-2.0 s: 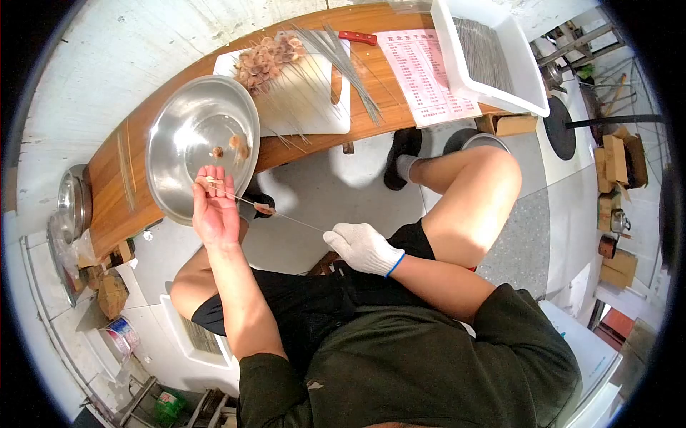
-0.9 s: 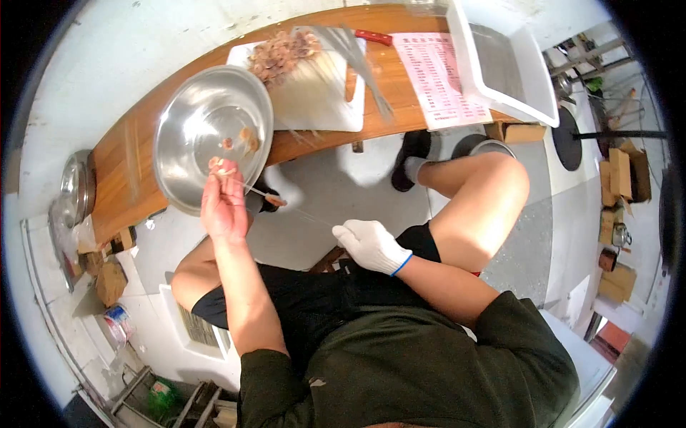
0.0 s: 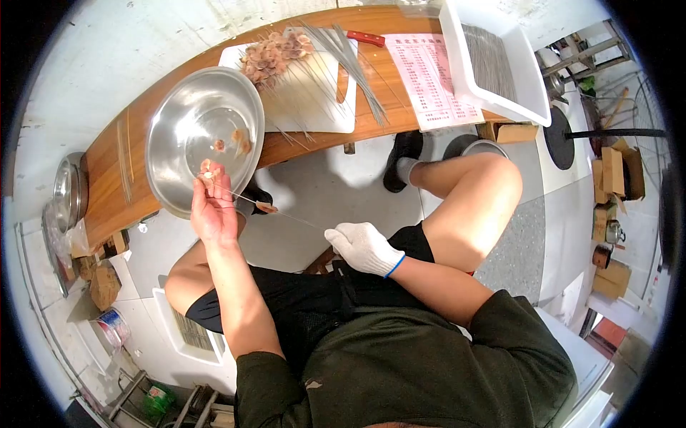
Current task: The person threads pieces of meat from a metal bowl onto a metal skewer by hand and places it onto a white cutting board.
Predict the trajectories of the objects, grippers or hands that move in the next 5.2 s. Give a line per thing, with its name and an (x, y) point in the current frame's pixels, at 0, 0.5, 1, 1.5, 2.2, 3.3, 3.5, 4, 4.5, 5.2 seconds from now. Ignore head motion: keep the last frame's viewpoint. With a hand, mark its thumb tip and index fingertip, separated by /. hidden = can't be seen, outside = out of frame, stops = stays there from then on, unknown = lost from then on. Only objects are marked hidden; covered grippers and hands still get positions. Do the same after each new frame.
pale raw meat slice: (207, 175) (207, 175) (207, 175) (207, 175) (209, 175) (216, 179) (218, 182) (223, 184) (226, 184) (231, 185)
left hand: (196, 182)/(205, 171) (196, 181)/(204, 166) (195, 180)/(204, 164) (196, 181)/(206, 164) (200, 181)/(208, 168) (202, 185)/(212, 176) (204, 184)/(214, 176) (207, 184)/(218, 173) (210, 184)/(221, 174) (214, 184)/(225, 175)

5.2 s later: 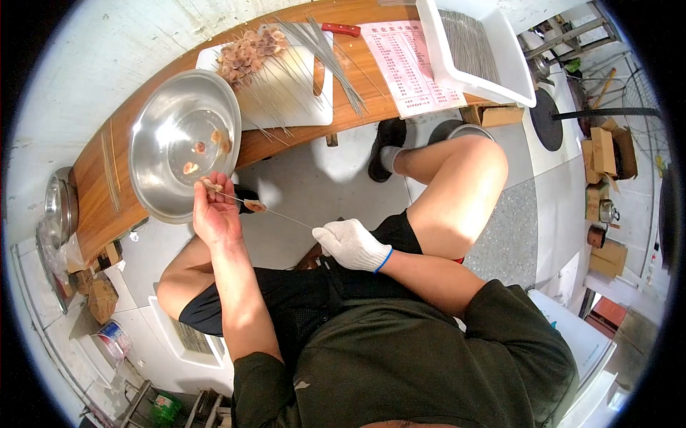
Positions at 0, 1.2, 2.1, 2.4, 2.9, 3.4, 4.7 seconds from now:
metal skewer with meat: (268, 211) (275, 213) (276, 211) (278, 212) (280, 211) (282, 209) (284, 202)
pale raw meat slice: (212, 186) (221, 185) (230, 186) (234, 187) (243, 187) (250, 188) (257, 175)
left hand: (195, 186)/(206, 177) (203, 183)/(213, 176) (211, 184)/(222, 179) (216, 183)/(227, 178) (223, 183)/(235, 177) (232, 184)/(243, 179) (258, 182)/(256, 167)

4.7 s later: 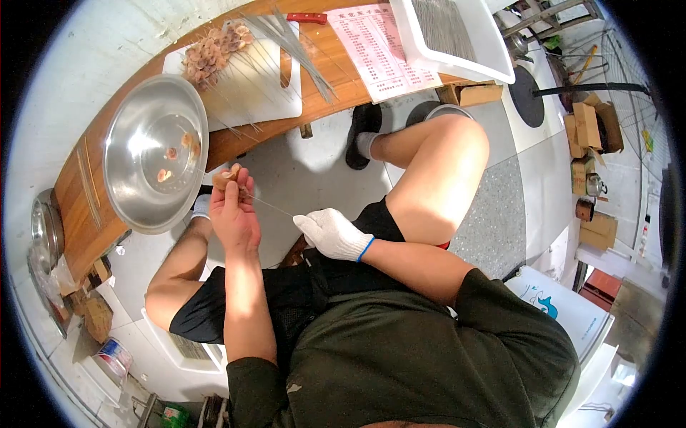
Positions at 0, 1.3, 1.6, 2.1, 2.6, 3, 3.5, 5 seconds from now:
left hand: (229, 182)/(226, 168) (211, 181)/(220, 172) (214, 184)/(225, 178) (219, 184)/(232, 177) (216, 187)/(210, 182) (229, 187)/(225, 183) (218, 183)/(221, 183) (224, 187)/(218, 184)
right hand: (297, 221)/(313, 240) (294, 221)/(311, 240) (295, 223)/(312, 240) (297, 222)/(313, 239) (296, 217)/(310, 227) (296, 219)/(313, 228) (295, 221)/(311, 228) (298, 209)/(317, 220)

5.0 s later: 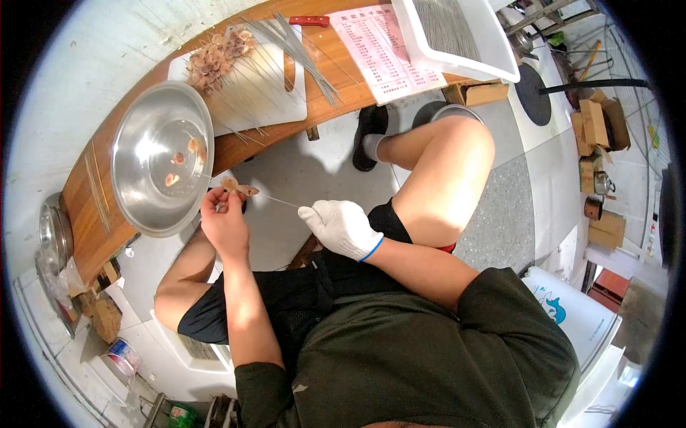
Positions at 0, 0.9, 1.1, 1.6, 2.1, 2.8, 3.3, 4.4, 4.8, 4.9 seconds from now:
metal skewer with meat: (263, 196) (264, 192) (264, 190) (271, 177) (268, 172) (265, 172) (261, 172) (259, 171) (247, 182) (243, 189)
pale raw meat slice: (230, 186) (229, 180) (229, 178) (240, 157) (241, 152) (241, 153) (237, 156) (235, 152) (222, 165) (217, 176)
left hand: (231, 192)/(225, 189) (230, 191)/(233, 185) (228, 192)/(234, 185) (250, 195)/(253, 184) (222, 365)/(237, 364) outside (133, 181)/(141, 175) (163, 171)/(167, 170) (152, 180)/(157, 171) (149, 185)/(154, 173)
right hand: (304, 213)/(322, 223) (302, 212)/(323, 223) (303, 211)/(322, 223) (305, 202)/(320, 216) (305, 201)/(315, 224) (303, 202)/(317, 226) (300, 202)/(313, 228) (299, 205)/(303, 225) (299, 214)/(298, 219) (298, 219)/(296, 221)

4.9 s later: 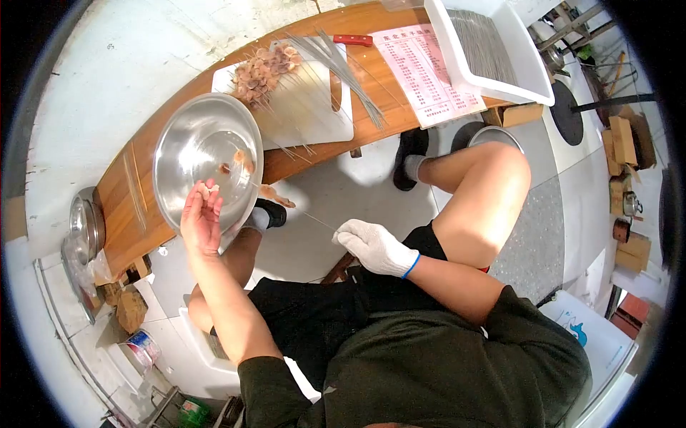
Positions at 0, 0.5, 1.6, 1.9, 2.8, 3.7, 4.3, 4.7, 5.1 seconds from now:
metal skewer with meat: (292, 205) (289, 213) (289, 212) (289, 211) (293, 209) (293, 214) (295, 220) (300, 212) (300, 216)
pinkish raw meat piece: (210, 189) (217, 194) (199, 192) (196, 189) (214, 404) (221, 222) (243, 203) (259, 203) (263, 203)
left hand: (195, 193)/(200, 182) (206, 198)/(207, 187) (201, 193)/(202, 190) (200, 191)/(200, 188) (201, 400)/(231, 403) (223, 229)/(226, 226) (254, 201)/(253, 203) (266, 200)/(260, 198) (271, 199)/(264, 198)
right hand: (344, 238)/(341, 239) (345, 244)/(341, 243) (342, 243)/(341, 242) (343, 242)/(341, 242) (342, 239)/(340, 239) (343, 242)/(340, 259) (339, 241)/(338, 257) (344, 236)/(342, 234) (343, 243)/(339, 252)

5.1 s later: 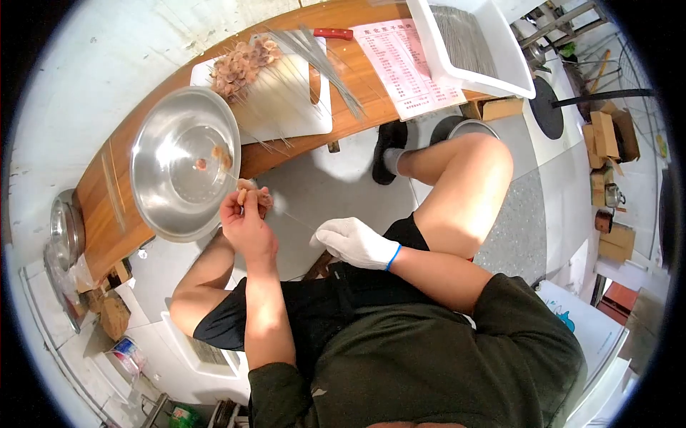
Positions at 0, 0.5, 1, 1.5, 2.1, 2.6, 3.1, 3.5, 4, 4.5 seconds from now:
metal skewer with meat: (279, 210) (275, 206) (271, 209) (266, 218) (263, 221) stops
pale raw meat slice: (247, 186) (244, 186) (240, 192) (234, 204) (234, 210) (232, 213) (234, 219) stops
pinkish raw meat piece: (241, 197) (231, 196) (221, 195) (201, 195) (190, 196) (183, 202) stops
left hand: (249, 193)/(242, 192) (237, 193)/(236, 187) (212, 202)/(220, 193) (194, 201)/(201, 189) (185, 203)/(189, 189) (175, 207)/(182, 194) stops

